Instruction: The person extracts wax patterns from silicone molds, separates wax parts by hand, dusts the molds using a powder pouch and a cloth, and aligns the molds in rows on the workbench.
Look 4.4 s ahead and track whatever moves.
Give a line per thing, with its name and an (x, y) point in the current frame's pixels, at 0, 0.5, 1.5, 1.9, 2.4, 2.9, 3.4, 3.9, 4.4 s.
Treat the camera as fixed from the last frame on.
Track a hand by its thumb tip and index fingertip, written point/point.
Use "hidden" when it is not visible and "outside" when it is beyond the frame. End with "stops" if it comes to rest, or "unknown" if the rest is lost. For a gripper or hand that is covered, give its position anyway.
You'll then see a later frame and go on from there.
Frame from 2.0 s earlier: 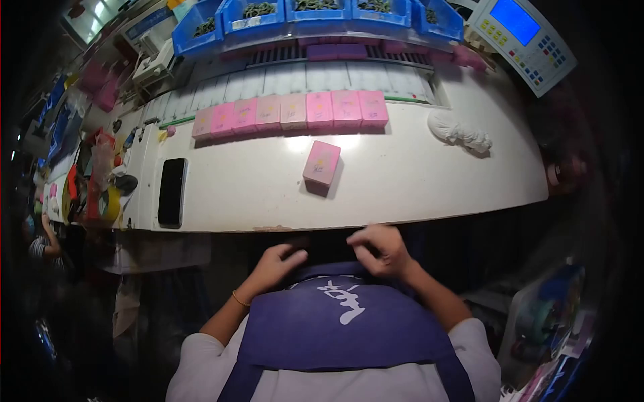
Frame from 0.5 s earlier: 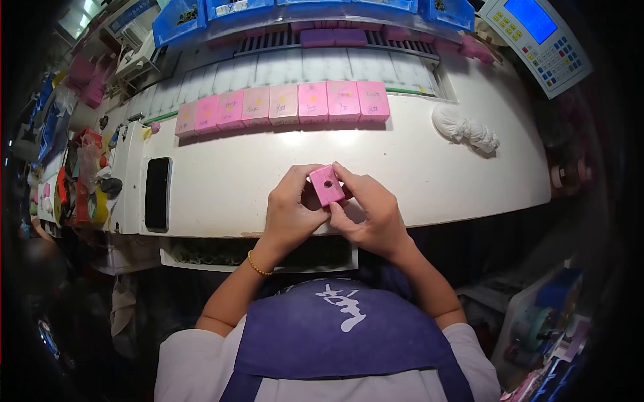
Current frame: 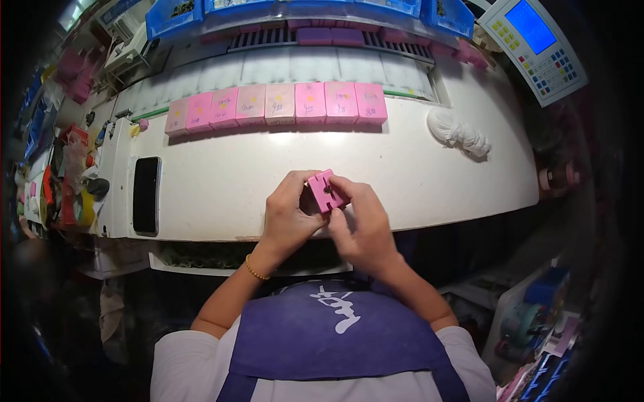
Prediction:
right hand: (336, 210)/(336, 176) (329, 177)/(318, 172) (329, 174)/(324, 159) (349, 164)/(334, 166) (346, 175)/(327, 167) (327, 189)/(327, 153) (332, 189)/(324, 159) (369, 192)/(353, 171) (346, 219)/(342, 180)

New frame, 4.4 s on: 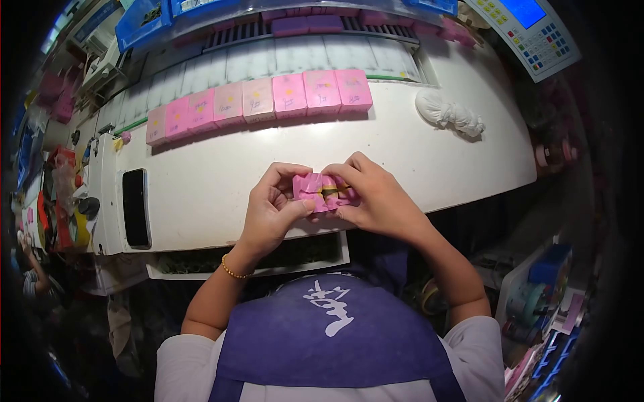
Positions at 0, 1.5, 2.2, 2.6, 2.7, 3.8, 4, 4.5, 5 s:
pink silicone mold: (324, 193) (309, 180) (309, 179) (313, 199) (306, 173) (269, 157) stops
white cloth powder pouch: (449, 113) (449, 113) (423, 103) (313, 168) (331, 189) (447, 153) stops
dark green wax ring pattern: (331, 191) hidden (346, 138) (346, 138) (346, 138) (353, 193) (353, 199) (343, 182) (345, 182)
pink and yellow mold core half: hidden hidden (348, 128) (348, 128) (348, 128) (363, 192) (361, 191) (376, 138) (376, 138)
pink and yellow mold core half: hidden hidden (344, 147) (344, 147) (344, 147) (332, 193) (336, 202) (333, 191) (336, 193)
left hand: (312, 203)/(308, 172) (328, 212)/(300, 140) (324, 221)/(287, 129) (322, 218)/(287, 131) (324, 217)/(293, 130) (347, 203)/(346, 179) (343, 204)/(342, 198) (332, 184)/(335, 198) (346, 189)/(344, 208)
right hand: (336, 214)/(328, 174) (293, 132)/(280, 103) (433, 125)/(423, 85) (351, 204)/(316, 174) (373, 217)/(338, 194) (363, 220)/(362, 170) (364, 191)/(354, 181) (364, 171)/(364, 153) (354, 184)/(345, 173)

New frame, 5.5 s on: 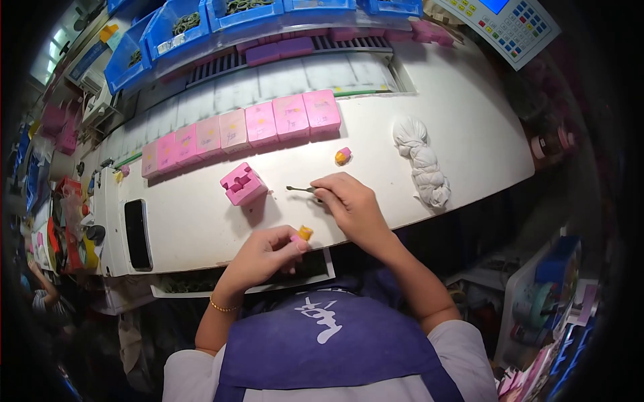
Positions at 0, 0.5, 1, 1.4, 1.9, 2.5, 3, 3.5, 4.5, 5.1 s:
pink silicone mold: (243, 185) (243, 185) (243, 185) (243, 185) (243, 185) (243, 185) (243, 185) (243, 185) (222, 207) (217, 256)
white cloth powder pouch: (421, 161) (421, 161) (421, 161) (421, 161) (402, 155) (350, 255) (408, 157) stops
dark green wax ring pattern: (317, 191) (302, 198) stops
pink and yellow mold core half: (343, 156) (331, 183) (311, 218) (312, 228) (293, 201) (307, 200) (313, 206) (305, 181) (239, 197) hidden
pink and yellow mold core half: (302, 235) (292, 220) (297, 224) (309, 245) (299, 216) (309, 220) (312, 224) (312, 198) (249, 210) hidden
left hand: (309, 247)/(306, 257) (290, 231)/(285, 224) (298, 232)/(297, 216) (317, 266)/(318, 204) (313, 223)/(293, 192) (330, 246)/(315, 185) (325, 235)/(319, 186) (221, 191)/(214, 173) (230, 199)/(235, 185) (247, 279)/(269, 231)
right hand: (323, 189)/(318, 182) (332, 192)/(331, 178) (315, 225)/(305, 188) (319, 229)/(328, 161) (405, 171)/(399, 139) (354, 253)/(315, 228) (320, 240)/(314, 184) (300, 218)/(302, 166) (259, 210)/(241, 179) (257, 272)/(237, 235)

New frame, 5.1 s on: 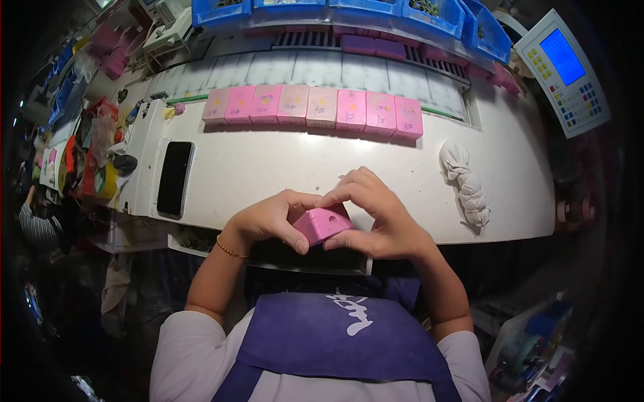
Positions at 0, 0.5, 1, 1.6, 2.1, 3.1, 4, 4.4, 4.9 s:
pink silicone mold: (322, 225) (277, 179) (280, 59) (362, 29) (516, 34) stops
dark green wax ring pattern: (399, 191) (399, 191) (405, 196) (412, 179) (397, 173) (397, 173) (396, 166) (395, 200) (394, 212)
left hand: (309, 256)/(340, 214) (272, 202)/(256, 174) (288, 80)/(263, 74) (301, 74)/(283, 44) (314, 188)/(316, 173) (373, 176)/(380, 168) (374, 171)/(387, 145) (374, 195)/(388, 188) (376, 211)/(382, 208)
right hand: (328, 251)/(320, 209) (393, 201)/(397, 177) (389, 198)/(394, 200) (406, 187)/(406, 183) (566, 138)/(578, 138) (582, 113)/(582, 118) (400, 178)/(403, 166) (402, 217)/(402, 203) (405, 235)/(403, 215)

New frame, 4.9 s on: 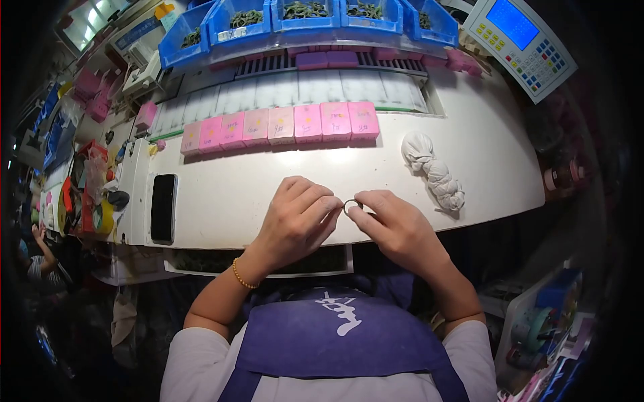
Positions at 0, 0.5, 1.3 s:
dark green wax ring pattern: (352, 208) (377, 174) (360, 176)
pink silicone mold with handwritten label: (363, 121) (363, 121) (409, 134)
left hand: (334, 210)/(336, 205) (307, 264)/(301, 258) (359, 189)/(364, 172)
right hand: (366, 227)/(358, 208) (388, 171)/(386, 165) (398, 157)/(422, 110)

